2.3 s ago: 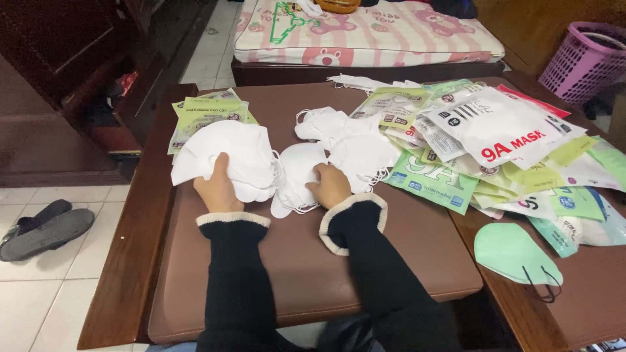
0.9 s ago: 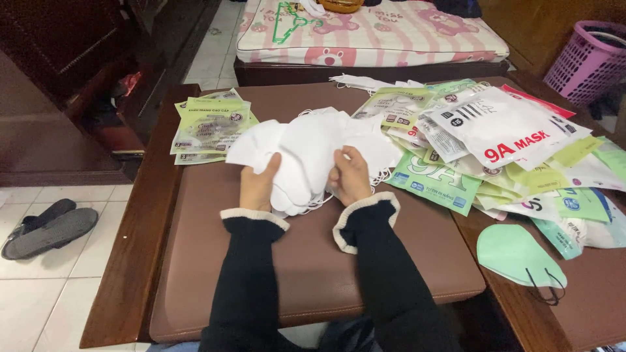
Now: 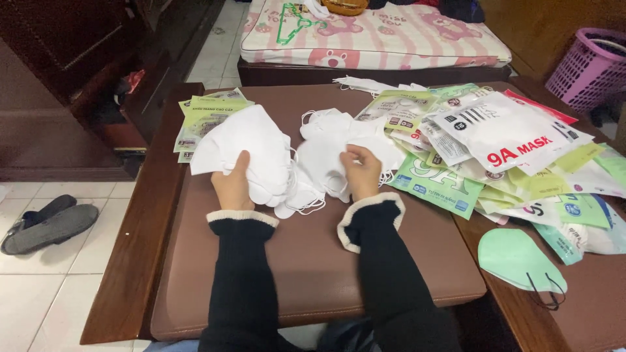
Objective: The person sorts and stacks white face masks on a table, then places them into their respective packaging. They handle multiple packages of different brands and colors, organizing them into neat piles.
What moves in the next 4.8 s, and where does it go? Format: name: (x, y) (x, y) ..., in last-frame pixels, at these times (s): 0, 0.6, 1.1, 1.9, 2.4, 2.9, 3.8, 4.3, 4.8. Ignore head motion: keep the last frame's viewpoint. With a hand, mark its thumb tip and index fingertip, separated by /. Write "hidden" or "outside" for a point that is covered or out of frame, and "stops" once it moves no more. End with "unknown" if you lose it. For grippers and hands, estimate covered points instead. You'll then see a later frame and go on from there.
stack of white face masks: (246, 154) (290, 170) (309, 204) (321, 195) (330, 194) (335, 205) (317, 206) (302, 160) (301, 166)
left hand: (249, 149)/(232, 151) (294, 158)/(275, 160) (311, 173)/(298, 175) (325, 216)/(285, 169) (330, 212)/(312, 193) (335, 228)/(319, 169) (319, 224)/(321, 185) (308, 158)/(313, 149) (307, 148)/(321, 144)
right hand: (344, 156)/(349, 148) (337, 166)/(338, 144) (320, 220)/(320, 168) (344, 236)/(338, 188) (338, 216)/(344, 184) (337, 211)/(342, 187) (328, 212)/(328, 204) (329, 174)/(325, 146) (335, 175)/(339, 150)

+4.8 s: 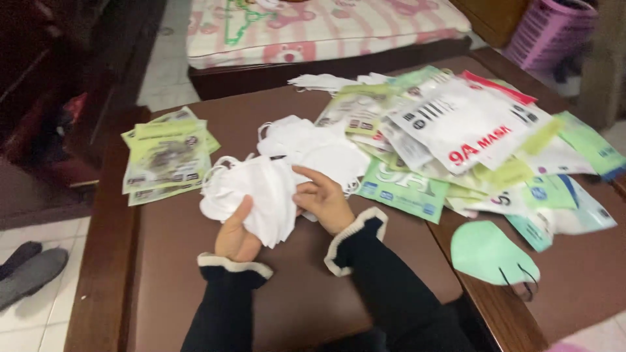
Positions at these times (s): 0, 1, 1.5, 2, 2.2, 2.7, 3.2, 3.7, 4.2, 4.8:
left hand: (253, 186)/(272, 172) (251, 189)/(261, 173) (250, 190)/(260, 175) (251, 190)/(262, 175) (250, 190)/(261, 175) (254, 192)/(262, 175) (255, 193)/(264, 178) (255, 191)/(264, 178) (254, 191)/(264, 177) (274, 203)/(259, 185)
right hand: (295, 199)/(296, 170) (297, 198)/(295, 180) (297, 203)/(295, 180) (297, 202)/(297, 177) (299, 201)/(294, 187) (296, 202)/(292, 190) (296, 200)/(291, 190) (289, 209)/(286, 193) (288, 211)/(286, 182) (289, 202)/(296, 172)

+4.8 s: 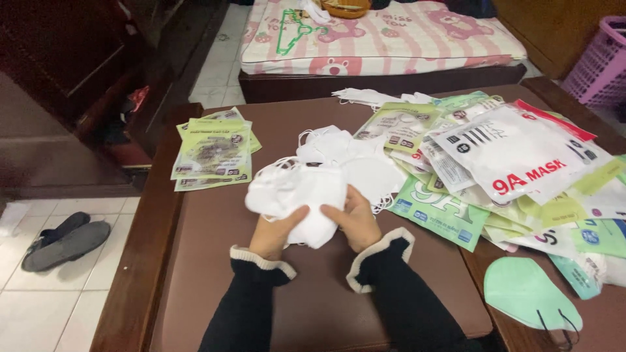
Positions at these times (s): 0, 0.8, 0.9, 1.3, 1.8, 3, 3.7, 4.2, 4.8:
stack of white face masks: (298, 200) (336, 175) (336, 175) (337, 173) (337, 177) (310, 235) (309, 280) (292, 230) (276, 238)
light green mask pouch: (212, 150) (208, 148) (209, 148) (208, 150) (221, 252) (212, 245) (246, 235) (232, 227) (269, 226)
left hand: (308, 205)/(294, 187) (190, 173)/(164, 174) (187, 170)/(159, 171) (181, 170)/(174, 166) (174, 204)/(175, 197) (252, 243)/(251, 228) (244, 237)/(250, 221) (264, 221)/(260, 207) (314, 243)/(315, 227)
right hand: (321, 207)/(331, 179) (347, 185)/(356, 174) (348, 185)/(357, 174) (351, 183)/(360, 173) (348, 184)/(357, 174) (328, 221)/(322, 202) (316, 254)/(294, 240) (305, 223)/(304, 201) (290, 232)/(291, 225)

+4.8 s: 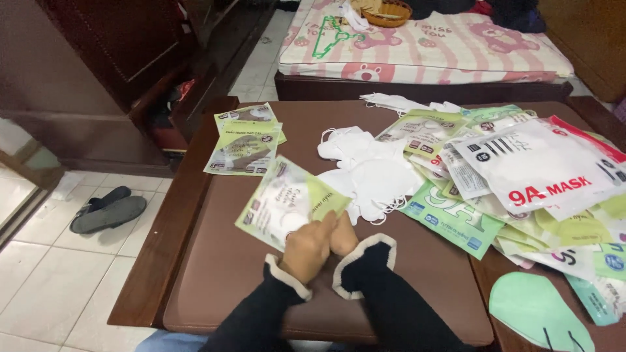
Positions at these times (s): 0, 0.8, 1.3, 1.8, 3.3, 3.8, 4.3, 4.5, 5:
light green mask pouch: (291, 205) (309, 227) (317, 243) (330, 261) (295, 221) (290, 201) (289, 200) (280, 201) (280, 201)
white 9A mask package with black stripes: (525, 165) (525, 165) (525, 165) (525, 165) (525, 165) (524, 157) (497, 168) (410, 202) (348, 235)
left hand: (331, 228)/(334, 214) (279, 202)/(283, 205) (289, 203)/(293, 205) (313, 220)/(311, 221) (280, 188)/(273, 185) (314, 216)/(295, 181) (307, 238)/(311, 207) (321, 207)/(338, 211) (341, 230)/(335, 204)
right hand: (310, 219)/(312, 213) (348, 194)/(352, 178) (339, 205)/(341, 200) (335, 231)/(332, 219) (382, 215)/(394, 198) (501, 206)/(522, 170) (506, 204)/(511, 176) (448, 231)/(442, 207) (392, 253)/(412, 225)

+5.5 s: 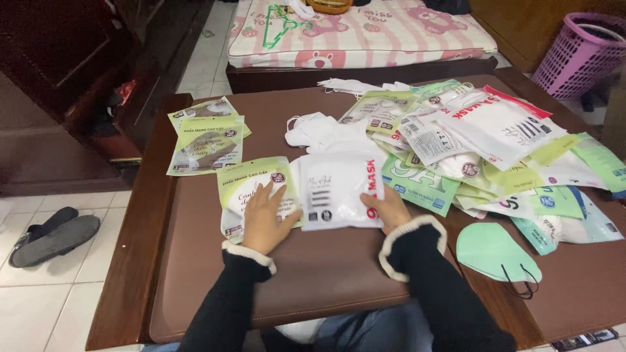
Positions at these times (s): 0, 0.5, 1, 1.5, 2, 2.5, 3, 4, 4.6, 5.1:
white 9A mask package with black stripes: (340, 192) (341, 178) (341, 178) (341, 178) (341, 178) (341, 178) (341, 178) hidden hidden hidden
white 9A mask package with barcode: (433, 138) (433, 138) (429, 129) (349, 212) (258, 194) (256, 192) (243, 197) stops
white 9A mask package with black stripes: (504, 127) (504, 127) (504, 127) (504, 127) (480, 150) (468, 150) (369, 207) (329, 185) stops
light green mask pouch: hidden hidden hidden (452, 169) (452, 169) (452, 169) (452, 169) (456, 164) (400, 158) (265, 294)
left hand: (299, 212)/(283, 189) (295, 226)/(286, 195) (304, 216)/(294, 193) (313, 181)/(336, 190) (238, 196)/(235, 180) (279, 202)/(270, 174) (352, 219)/(351, 186) (302, 205)/(287, 187) (225, 230)/(205, 209) (241, 281)/(242, 253)
right hand: (356, 196)/(364, 185) (382, 176)/(390, 157) (429, 159)/(426, 149) (379, 256)/(363, 239) (493, 174)/(519, 167) (482, 164)/(491, 157) (393, 182)/(381, 177) (406, 189)/(410, 152) (423, 184)/(418, 160) (295, 304)/(276, 306)

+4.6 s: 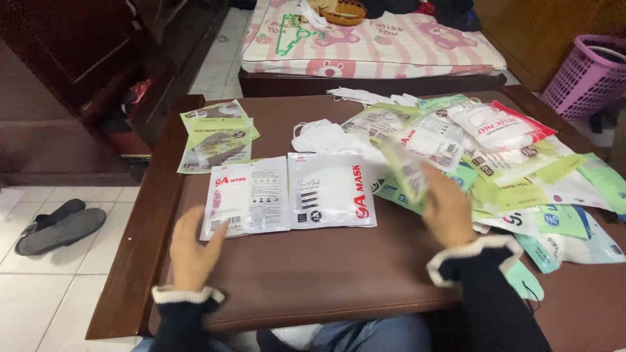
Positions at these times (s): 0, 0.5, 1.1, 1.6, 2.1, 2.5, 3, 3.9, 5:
white 9A mask package with barcode: (247, 198) (247, 198) (247, 195) (256, 167) (252, 163) (256, 167) (261, 177) stops
white 9A mask package with black stripes: (331, 190) (331, 190) (329, 190) (327, 172) (334, 170) stops
light green mask pouch: (406, 168) (262, 297) (257, 258) stops
mint green 9A mask package: (401, 193) (401, 193) (401, 193) (401, 193) (401, 193) (401, 193) (448, 194) (366, 262) (349, 248)
white 9A mask package with barcode: (433, 140) (433, 140) (433, 140) (433, 140) (433, 140) (433, 140) (433, 140) (433, 140) (422, 159)
left hand: (229, 229)/(211, 207) (242, 280)/(244, 253) (234, 242)/(216, 214) (239, 210)/(224, 187) (225, 218)/(205, 197) (215, 214)/(196, 193) (222, 226)/(207, 200) (318, 291)/(310, 242) (335, 242)/(331, 219)
right hand: (428, 195)/(423, 171) (293, 307)/(275, 307) (334, 228)/(312, 210) (332, 201)/(311, 189) (300, 189)/(282, 179) (281, 189)/(280, 191) (373, 198)/(375, 181) (396, 289)/(361, 264) (444, 188)/(438, 176)

